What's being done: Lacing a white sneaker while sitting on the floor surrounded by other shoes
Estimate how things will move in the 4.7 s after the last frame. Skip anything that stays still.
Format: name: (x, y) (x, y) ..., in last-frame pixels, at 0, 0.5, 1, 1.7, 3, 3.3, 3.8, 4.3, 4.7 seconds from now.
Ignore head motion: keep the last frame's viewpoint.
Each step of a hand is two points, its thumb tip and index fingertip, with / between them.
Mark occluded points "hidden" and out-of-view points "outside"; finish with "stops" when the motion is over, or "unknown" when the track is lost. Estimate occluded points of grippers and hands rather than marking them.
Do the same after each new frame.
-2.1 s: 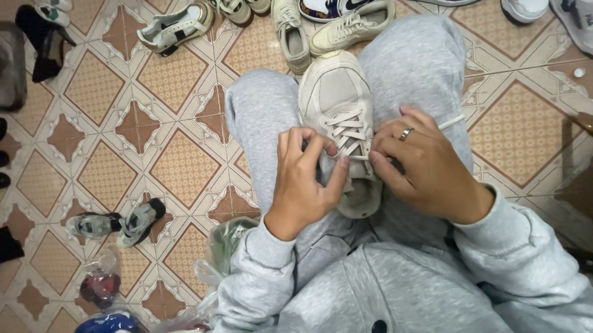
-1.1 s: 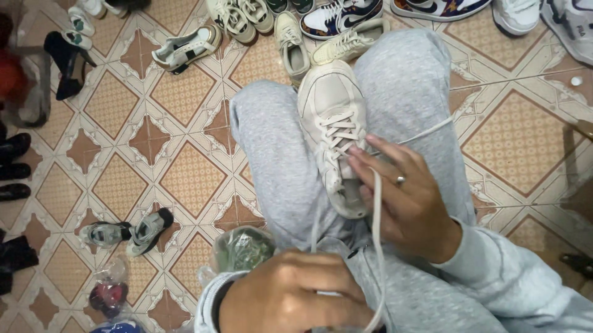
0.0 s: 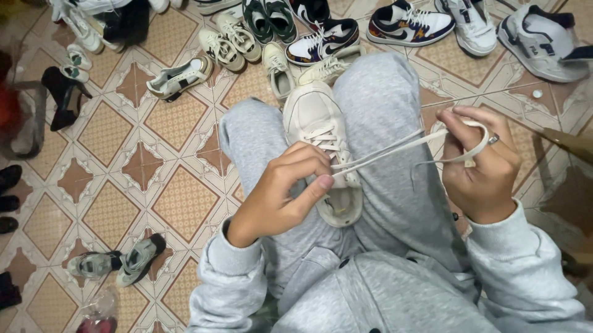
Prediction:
white shoelace: (385, 154) (392, 153) (399, 169) (390, 166) (370, 137) (365, 135) (359, 151) (362, 158) (352, 152)
left hand: (330, 182)/(328, 189) (297, 179)/(298, 188) (305, 211)/(301, 213) (316, 216)/(311, 213) (270, 175)/(258, 174) (263, 167)/(259, 165) (332, 181)/(328, 163) (323, 217)/(312, 215) (155, 258)/(151, 203)
right hand: (452, 132)/(441, 113) (482, 121)/(479, 114) (497, 117)/(500, 104) (465, 124)/(468, 114) (518, 89)/(519, 80) (501, 96)/(500, 85) (478, 117)/(479, 119) (479, 128)/(488, 129) (446, 137)/(453, 145)

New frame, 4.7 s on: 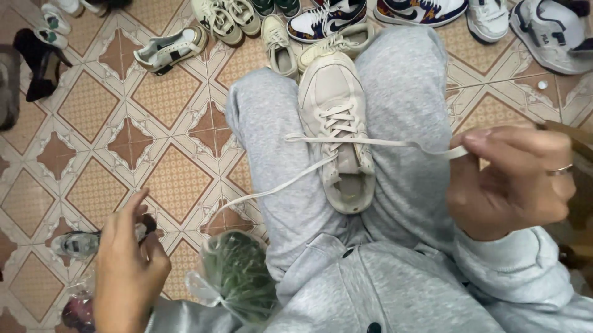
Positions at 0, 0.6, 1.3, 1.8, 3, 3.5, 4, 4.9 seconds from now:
off-white mesh sneaker: (337, 130) (337, 130) (333, 122) (332, 120) (341, 140) (353, 155) (348, 155) (356, 143)
white shoelace: (361, 142) (349, 160) (339, 146) (342, 139) (331, 156) (317, 208) (268, 206) (340, 189)
left hand: (149, 248)/(143, 191) (334, 179)/(331, 150) (344, 168)/(343, 158) (357, 156)/(352, 142) (342, 195)/(344, 198) (238, 303)/(244, 297) (100, 318)/(116, 324) outside
right hand: (463, 129)/(474, 137) (382, 145)/(384, 140) (362, 138)/(366, 132) (364, 142)/(370, 136) (364, 152)/(363, 146) (377, 157)/(375, 144) (370, 154)/(369, 146) (382, 148)/(385, 141)

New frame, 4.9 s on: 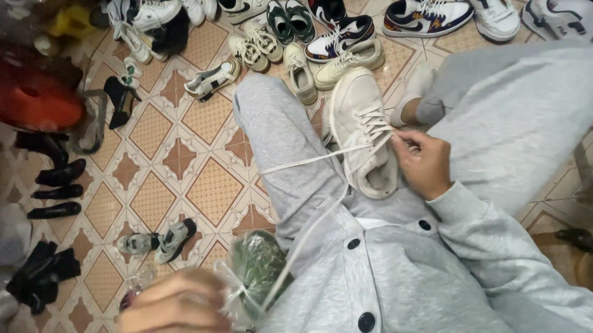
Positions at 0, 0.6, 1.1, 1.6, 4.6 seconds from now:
off-white mesh sneaker: (365, 131) (369, 124) (346, 115) (355, 130) (320, 144)
white shoelace: (347, 171) (360, 152) (348, 141) (353, 146) (405, 116)
left hand: (223, 323)/(222, 332) (350, 286)/(367, 300) (343, 169)/(344, 170) (338, 156)/(335, 141) (303, 145)/(315, 140)
right hand: (394, 140)/(396, 133) (402, 130)/(404, 126) (383, 124)/(384, 120) (392, 130)/(389, 129) outside

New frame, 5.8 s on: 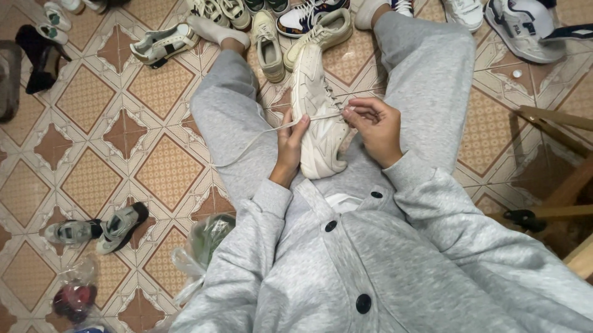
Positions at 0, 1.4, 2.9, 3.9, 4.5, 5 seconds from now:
off-white mesh sneaker: (318, 113) (320, 117) (321, 117) (311, 113) (313, 124) (308, 136)
white shoelace: (324, 117) (326, 120) (325, 120) (330, 111) (325, 128) (345, 139)
left hand: (306, 115)/(298, 100) (309, 119)/(300, 103) (310, 119)/(299, 103) (295, 116)/(305, 113) (327, 144)/(307, 116) (327, 167)/(288, 123)
right hand: (344, 110)/(351, 99) (344, 116)/(352, 107) (348, 114)/(352, 106) (337, 128)/(339, 116) (345, 130)/(345, 130) (392, 107)/(390, 114)

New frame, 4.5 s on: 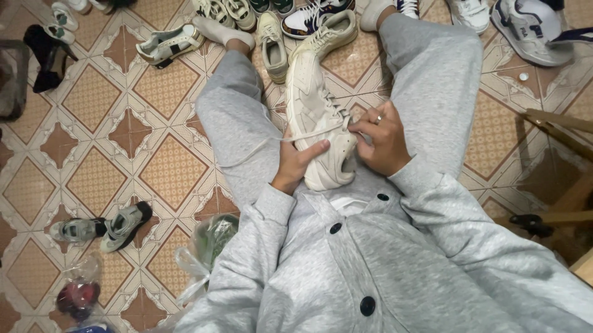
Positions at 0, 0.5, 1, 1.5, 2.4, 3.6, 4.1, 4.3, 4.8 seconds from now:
off-white mesh sneaker: (317, 125) (312, 138) (300, 144) (302, 142) (305, 141) (303, 146) (309, 148) (303, 149) (299, 147)
white shoelace: (329, 130) (350, 140) (367, 132) (327, 148) (338, 147) (341, 137) (352, 151) (346, 154) (325, 149)
left hand: (331, 146)/(311, 116) (331, 169)/(293, 124) (312, 175)/(289, 138) (315, 182)/(298, 139) (318, 182)/(303, 141) (314, 185)/(305, 145) (318, 187)/(309, 147) (310, 187)/(303, 147) (302, 188)/(297, 146)
right hand: (349, 131)/(349, 132) (397, 109)/(395, 115) (498, 67)/(497, 77) (416, 121)/(422, 103) (362, 139)/(365, 142) (342, 154)/(341, 150) (395, 113)/(405, 117) (389, 124)/(395, 127) (339, 148)/(340, 148)

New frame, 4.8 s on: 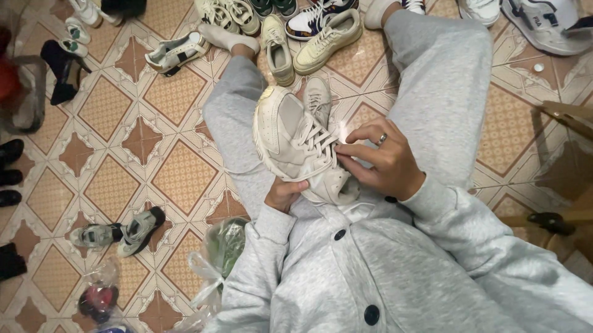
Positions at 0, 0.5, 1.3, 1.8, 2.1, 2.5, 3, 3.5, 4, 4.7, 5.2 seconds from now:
off-white mesh sneaker: (301, 146) (305, 145) (308, 147) (303, 147) (308, 149) (305, 147) (302, 135) (361, 119) (348, 124) (329, 137) (319, 143)
white shoelace: (324, 153) (327, 150) (335, 155) (332, 155) (334, 155) (332, 157) (319, 138) (267, 184) (280, 169) (341, 178) (344, 156)
left hand: (306, 188)/(299, 145) (316, 186)/(305, 145) (317, 192)/(311, 148) (311, 192)/(308, 150) (316, 195)/(309, 150) (315, 191)/(307, 147) (294, 168)/(302, 144) (299, 160)/(312, 148) (300, 155)/(328, 151) (293, 140)/(329, 127) (287, 138)/(322, 124)
right hand: (339, 151)/(340, 151) (340, 149)/(337, 150) (343, 165)/(346, 158) (341, 165)/(335, 162) (346, 165)/(349, 166) (353, 162)/(360, 163) (317, 174)/(312, 162) (292, 174)/(302, 155) (286, 175)/(298, 176) (416, 202)/(409, 205) (407, 149)/(400, 144)

